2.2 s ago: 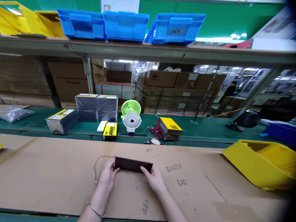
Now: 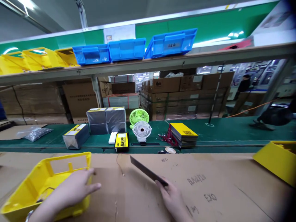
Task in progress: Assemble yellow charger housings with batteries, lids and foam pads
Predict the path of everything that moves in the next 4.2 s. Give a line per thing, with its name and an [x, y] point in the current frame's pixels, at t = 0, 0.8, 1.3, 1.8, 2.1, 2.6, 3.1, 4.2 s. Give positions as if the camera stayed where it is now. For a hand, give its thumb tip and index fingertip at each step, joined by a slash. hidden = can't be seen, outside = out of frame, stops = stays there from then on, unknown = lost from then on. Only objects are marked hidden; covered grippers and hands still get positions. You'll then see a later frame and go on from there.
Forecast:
yellow QR-code panel with black back and red wire: [148, 171] [156, 154] [145, 155] [147, 160] [146, 168] [144, 171] [153, 172] [150, 171]
yellow charger housing: [52, 184] [139, 192] [158, 203] [161, 208] [162, 206] stops
left hand: [98, 184]/[96, 175] [124, 157]/[125, 148] [130, 160]/[131, 154] [132, 163]/[134, 159] [132, 165]/[134, 161] [131, 161]/[133, 159] [130, 160]/[133, 160] [128, 166]/[131, 164]
right hand: [158, 181]/[156, 178] [170, 160]/[167, 156] [160, 157]/[157, 155] [156, 160]/[149, 144] [153, 166]/[144, 160] [149, 165]/[151, 164] [121, 191]/[128, 190] [166, 165]/[164, 163]

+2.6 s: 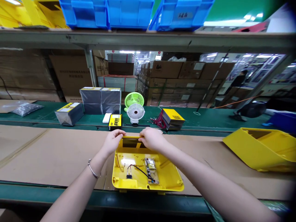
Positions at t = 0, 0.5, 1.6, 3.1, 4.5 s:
yellow QR-code panel with black back and red wire: [134, 143] [142, 143] [139, 143] [146, 153] [147, 147]
yellow charger housing: [146, 166] [144, 166] [145, 166] [147, 161] [148, 155]
left hand: [123, 134]/[126, 133] [123, 134]/[125, 134] [120, 139]/[123, 138] [131, 139]/[129, 139] [114, 131]/[116, 129]
right hand: [139, 139]/[140, 138] [113, 156]/[119, 156] [154, 139]/[152, 137] [159, 142]/[155, 138] [157, 135]/[155, 134]

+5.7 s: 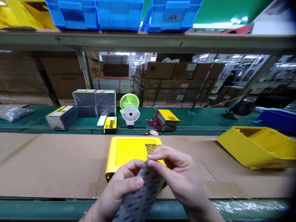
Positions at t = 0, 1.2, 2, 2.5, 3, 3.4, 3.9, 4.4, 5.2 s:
yellow charger housing: [134, 159] [134, 159] [134, 159] [134, 159] [141, 168] [142, 167] [141, 165] [141, 162] [140, 160]
yellow adhesive label plate with black lettering: [140, 192] [135, 167] [105, 147] [151, 148] [142, 152] [142, 151] [143, 151] [140, 150] [139, 149]
white 3M backing paper: [140, 192] [133, 190] hidden hidden hidden hidden hidden hidden hidden
left hand: [144, 176]/[151, 167] [124, 152]/[152, 158] [84, 132]/[104, 120] [139, 168]/[114, 125] [138, 173]/[135, 143] [139, 170]/[136, 144] [143, 174]/[139, 143] [120, 163]/[120, 139] [126, 162]/[126, 138]
right hand: [149, 161]/[149, 160] [158, 169]/[155, 172] unknown

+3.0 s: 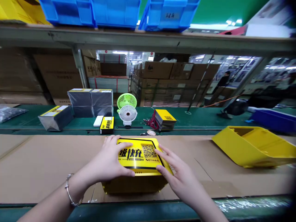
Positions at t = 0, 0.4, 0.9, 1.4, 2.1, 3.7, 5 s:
yellow charger housing: [137, 171] [138, 170] [138, 168] [137, 165] [136, 163] [157, 155] hidden
left hand: [134, 176]/[131, 145] [136, 174]/[132, 146] [140, 178]/[136, 144] [116, 166]/[116, 140] [122, 165]/[122, 140] [134, 164]/[130, 148] [120, 141]/[117, 135]
right hand: [158, 165]/[156, 150] [160, 165]/[158, 153] [163, 166]/[159, 155] [161, 164]/[156, 138] [151, 161]/[148, 139] [149, 183]/[146, 165] unknown

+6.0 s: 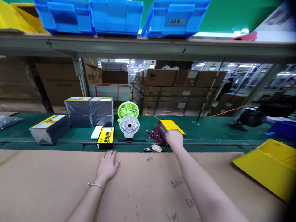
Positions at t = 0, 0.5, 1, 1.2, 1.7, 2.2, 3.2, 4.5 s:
right hand: [168, 133]/[170, 133] [167, 130]/[179, 131] [167, 131]/[178, 130] [167, 131]/[178, 129] [167, 131]/[180, 127] [167, 131]/[178, 129] [167, 130]/[178, 125] [167, 204]/[184, 159]

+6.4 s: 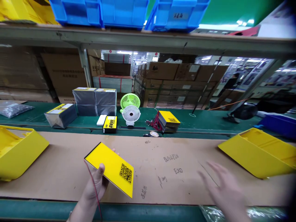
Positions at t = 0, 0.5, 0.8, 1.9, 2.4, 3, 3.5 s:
yellow QR-code panel with black back and red wire: [111, 168] [148, 162] [167, 159] [135, 136] [134, 139] [130, 147] [128, 147]
yellow charger housing: [19, 150] [19, 150] [0, 149] [128, 176] [129, 177] [139, 179] [137, 178]
left hand: [103, 162]/[109, 150] [69, 150]/[59, 140] [31, 142]/[4, 143] [116, 142]/[117, 133] [116, 139]/[120, 138] [119, 143]/[125, 139] [120, 139]/[119, 144]
right hand: [204, 174]/[209, 162] [163, 174]/[157, 165] [179, 175]/[178, 168] [150, 138]/[148, 135] [149, 140]/[148, 130] [138, 143]/[137, 144] [128, 148]/[134, 151]

